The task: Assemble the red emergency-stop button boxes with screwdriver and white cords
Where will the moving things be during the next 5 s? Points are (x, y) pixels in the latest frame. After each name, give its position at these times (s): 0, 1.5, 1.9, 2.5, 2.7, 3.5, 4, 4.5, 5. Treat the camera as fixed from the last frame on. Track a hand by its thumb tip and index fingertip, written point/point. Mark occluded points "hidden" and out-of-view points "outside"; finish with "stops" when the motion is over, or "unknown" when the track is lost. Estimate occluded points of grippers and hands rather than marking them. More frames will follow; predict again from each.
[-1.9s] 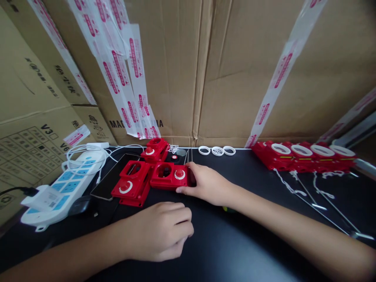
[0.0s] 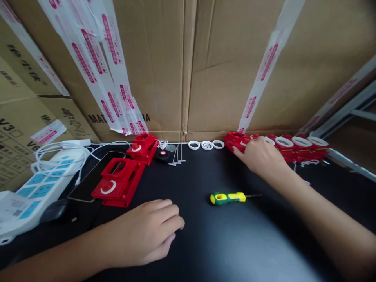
right hand: (231, 151)/(237, 145) (247, 157)/(246, 147) (244, 153)/(246, 148) (237, 151)/(240, 140) (238, 150)/(242, 140) (238, 145)/(242, 138) (240, 148)/(240, 142) (241, 146)/(239, 141) (245, 157)/(255, 147)

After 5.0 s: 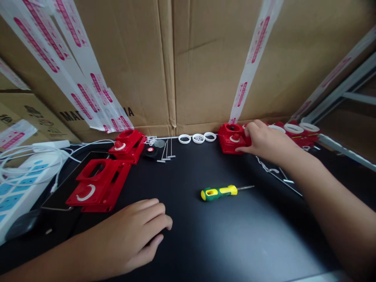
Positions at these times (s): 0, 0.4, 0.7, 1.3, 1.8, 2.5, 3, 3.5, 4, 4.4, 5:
red emergency button box with white ring: hidden (253, 135) (258, 137) (263, 146) (290, 148) (165, 226) (159, 198) (150, 194) (146, 195) stops
small metal T-shaped hammer: (288, 186) (288, 186) (288, 186) (288, 186) (304, 193) (276, 218) (258, 234) (228, 241) (195, 254) (194, 248) (194, 255)
white cord: (266, 168) (266, 168) (266, 168) (267, 168) (280, 172) (210, 246) (210, 224) (198, 205) (172, 212) (173, 218) (172, 226)
left hand: (155, 231)/(166, 237) (155, 230)/(166, 237) (154, 230)/(167, 237) (154, 230)/(167, 237) (156, 230)/(166, 236) (160, 257)/(158, 194) (149, 208)/(171, 187) (147, 219)/(170, 206) (158, 226)/(170, 202) (161, 221)/(167, 222) (167, 227)/(169, 230)
right hand: (237, 148)/(247, 137) (247, 145)/(257, 134) (257, 139)/(261, 130) (262, 145)/(269, 142) (276, 152)/(305, 148) (190, 256)/(185, 222) (264, 225)/(251, 207) (227, 231)/(223, 230) (171, 238)/(174, 252) (179, 237)/(175, 252) (176, 238)/(174, 229)

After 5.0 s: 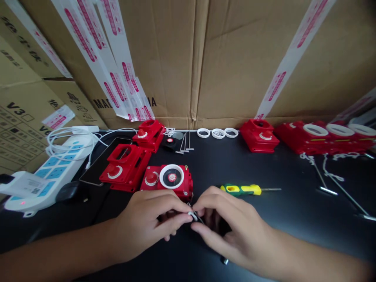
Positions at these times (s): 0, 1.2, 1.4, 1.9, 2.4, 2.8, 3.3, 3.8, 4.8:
white cord: (193, 215) (185, 225) (184, 225) (187, 231) (188, 224) (190, 226) (189, 209) (190, 209) (192, 228)
left hand: (189, 214)/(191, 217) (173, 220)/(181, 223) (172, 221)/(178, 223) (176, 225)/(179, 226) (183, 234)/(181, 230) (183, 236)/(182, 229) (185, 244)/(181, 231) (186, 242)/(181, 232) (192, 238)/(187, 231)
right hand: (198, 226)/(197, 217) (193, 229)/(189, 230) (194, 230)/(190, 232) (194, 232)/(191, 231) (192, 228)/(191, 236) (196, 231)/(194, 235) (190, 229)/(191, 236) (191, 230)/(192, 236) (197, 227)/(197, 237)

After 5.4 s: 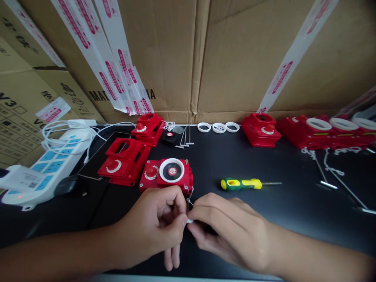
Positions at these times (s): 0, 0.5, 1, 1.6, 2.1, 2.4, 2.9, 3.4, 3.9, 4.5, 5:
white cord: (189, 220) (192, 220) (190, 214) (189, 214) (195, 212) (194, 207) (193, 205) (192, 206) (191, 209) (191, 212) (193, 215)
left hand: (196, 227)/(182, 221) (192, 234)/(183, 223) (186, 230)/(180, 219) (182, 214)/(179, 218) (185, 211)/(180, 216) (184, 210)/(179, 215) (189, 209)/(189, 199) (188, 210)/(187, 202) (188, 212)/(184, 205) (191, 219)/(186, 209) (198, 217)/(188, 214)
right hand: (193, 223)/(189, 222) (202, 221)/(205, 229) (199, 212)/(196, 215) (200, 216)/(206, 220) (196, 213)/(205, 212) (200, 210)/(207, 209) (197, 212)/(199, 221) (200, 211)/(198, 215) (200, 211)/(199, 216) (199, 219)/(195, 221) (190, 221)/(197, 225)

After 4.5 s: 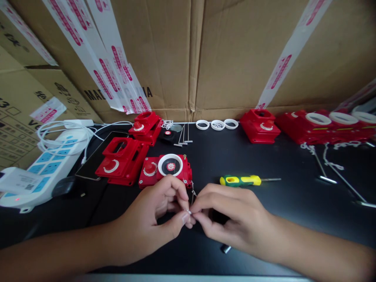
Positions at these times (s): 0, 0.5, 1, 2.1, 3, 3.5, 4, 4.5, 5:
red emergency button box with white ring: (166, 171) (166, 171) (166, 171) (166, 171) (166, 171) (166, 171) (166, 171) (166, 171) (171, 186)
small metal T-shaped hammer: (223, 244) (223, 244) (223, 244) (223, 244) outside (197, 134) (188, 138) stops
white cord: (190, 211) (192, 214) (199, 209) (191, 212) (194, 213) (190, 224) (194, 231) (198, 231) (237, 216)
left hand: (190, 217)/(185, 208) (196, 215)/(187, 212) (192, 220)/(191, 217) outside (185, 219)/(175, 229) (188, 239)/(175, 241) (191, 228)/(177, 233) (193, 235)/(188, 224) (179, 195)/(186, 174)
right hand: (198, 217)/(193, 220) (189, 219)/(196, 223) (204, 210)/(206, 213) (206, 193)/(213, 199) unknown

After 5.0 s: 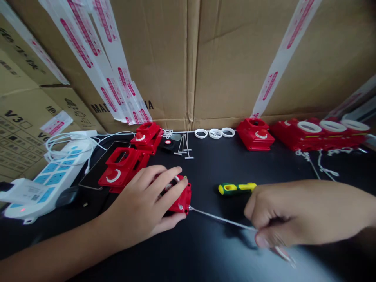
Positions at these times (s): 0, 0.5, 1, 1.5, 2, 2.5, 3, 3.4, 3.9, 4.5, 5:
white cord: (236, 224) (229, 227) (229, 222) (210, 206) (220, 216) (222, 220) stops
green and yellow screwdriver: (243, 188) (244, 189) (294, 182) (249, 226) (247, 219) (257, 182) (235, 175) (235, 174) (235, 187) (234, 185) (236, 190)
left hand: (179, 204)/(186, 183) (178, 211)/(184, 180) (181, 210)/(175, 170) (185, 212)/(175, 170) (187, 216)/(176, 173) (186, 212)/(177, 172) (186, 211)/(177, 172) (186, 211)/(177, 172) (178, 200)/(177, 169) (179, 206)/(181, 173) (179, 202)/(178, 169)
right hand: (255, 245)/(302, 269) (229, 191)/(223, 180) (272, 135)/(253, 158) (204, 202)/(220, 207) (204, 191)/(203, 193) (262, 144)/(250, 155) (247, 150)/(243, 155) (245, 150)/(241, 157) (238, 178)/(253, 193) (244, 188)/(241, 188) (239, 184)/(233, 174)

